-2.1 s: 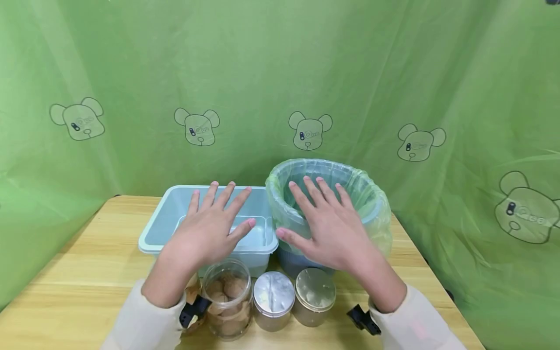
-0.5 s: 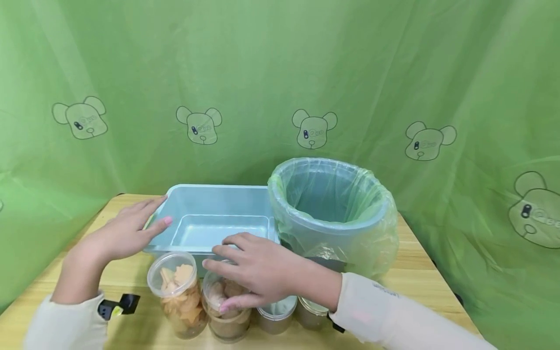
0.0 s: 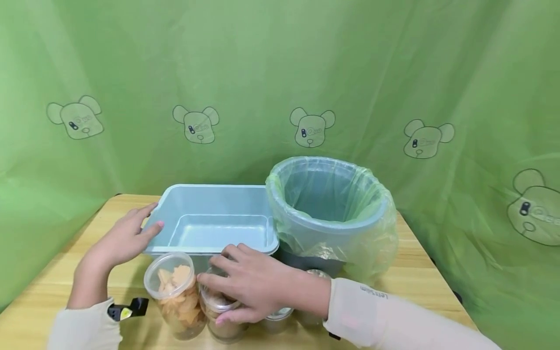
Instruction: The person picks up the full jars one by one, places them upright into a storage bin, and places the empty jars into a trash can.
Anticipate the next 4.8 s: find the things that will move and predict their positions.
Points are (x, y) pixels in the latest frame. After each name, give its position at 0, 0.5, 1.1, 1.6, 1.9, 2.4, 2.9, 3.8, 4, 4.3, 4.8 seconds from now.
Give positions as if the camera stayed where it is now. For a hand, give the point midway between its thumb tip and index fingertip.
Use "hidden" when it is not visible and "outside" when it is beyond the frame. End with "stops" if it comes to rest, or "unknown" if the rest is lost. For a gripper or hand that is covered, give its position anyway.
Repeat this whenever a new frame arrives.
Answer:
clear jar of round brown cookies: (224, 306) (224, 308) (225, 306) (224, 290) (222, 277) (219, 237) (215, 211) (221, 217) (221, 220) (224, 224) (226, 230)
left hand: (177, 212) (169, 217) (163, 220) stops
right hand: (222, 298) (226, 294) (229, 301) (224, 281) (221, 264) (215, 221) (211, 203) (216, 210) (218, 213) (221, 221) (226, 230)

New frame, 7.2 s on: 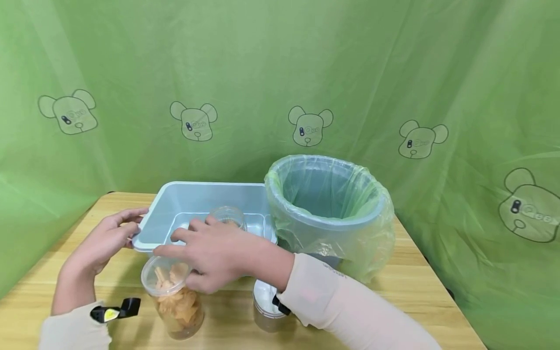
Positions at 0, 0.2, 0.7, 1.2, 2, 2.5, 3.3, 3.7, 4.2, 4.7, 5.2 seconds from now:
clear jar of orange cookies: (174, 295) (174, 295) (174, 295) (174, 296) (174, 292) (174, 274) (164, 213) (164, 194) (170, 206) (177, 216) (181, 221)
right hand: (186, 261) (182, 268) (171, 284) (169, 291) (175, 291) (172, 269) (154, 203) (155, 186) (165, 197) (172, 211) (178, 219)

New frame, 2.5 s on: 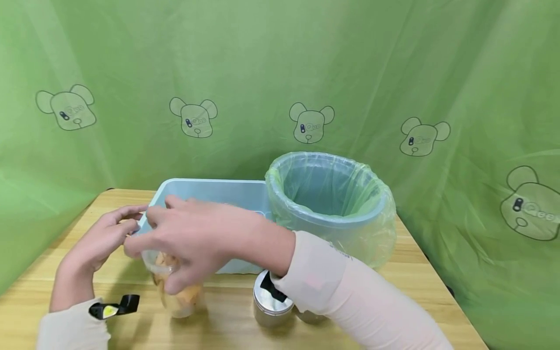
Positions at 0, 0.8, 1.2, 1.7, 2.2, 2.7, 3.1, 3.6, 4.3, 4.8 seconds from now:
clear jar of orange cookies: (174, 272) (164, 211) (164, 192) (170, 203) (177, 213) (181, 218) stops
right hand: (172, 267) (154, 200) (155, 184) (165, 194) (172, 209) (178, 216) (181, 219) (181, 218) (182, 216) (180, 207)

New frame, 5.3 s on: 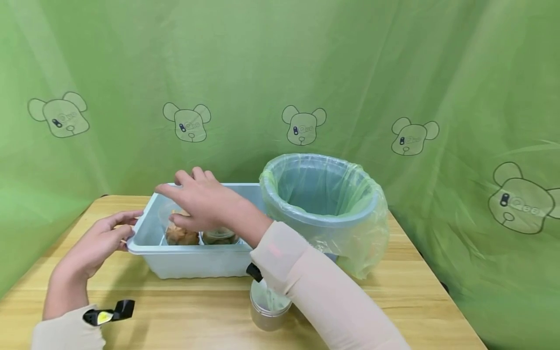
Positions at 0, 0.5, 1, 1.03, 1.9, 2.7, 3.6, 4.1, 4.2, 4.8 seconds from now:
left hand: (155, 220) (155, 220) (155, 221) (155, 221) (155, 221) (155, 221) (183, 204) (248, 236) (258, 243) (297, 296)
right hand: (179, 203) (194, 197) (235, 183) (238, 182) (320, 170) (377, 168) (381, 179) stops

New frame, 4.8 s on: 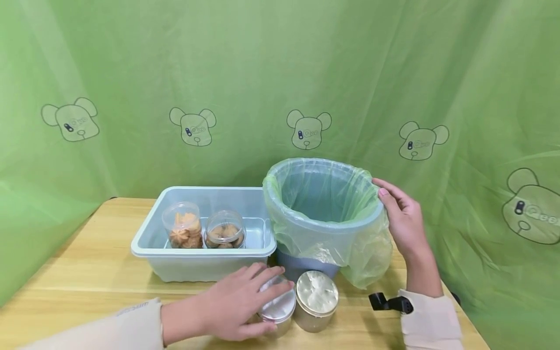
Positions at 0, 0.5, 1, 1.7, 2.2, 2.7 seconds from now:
empty jar with silver lid: (276, 305) (275, 305) (279, 309) (285, 290) (291, 235) (299, 183)
left hand: (298, 303) (299, 312) (302, 317) (308, 303) (318, 242) (324, 186)

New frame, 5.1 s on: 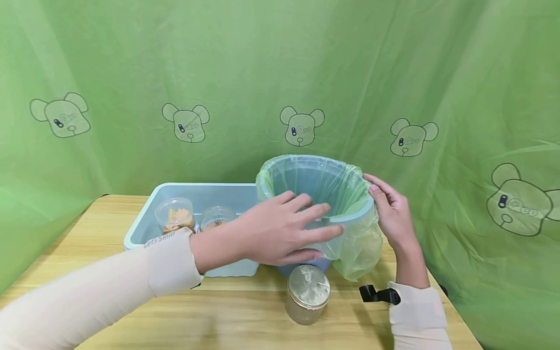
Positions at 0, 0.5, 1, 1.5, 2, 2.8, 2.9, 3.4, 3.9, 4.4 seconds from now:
empty jar with gold lid: (308, 294) (308, 294) (308, 294) (309, 294) (309, 297) (311, 295) (310, 295) (311, 280) (313, 243) (314, 190)
left hand: (344, 242) (344, 285) (335, 308) (332, 307) (330, 310) (328, 307) (327, 308) (325, 292) (332, 259) (334, 209)

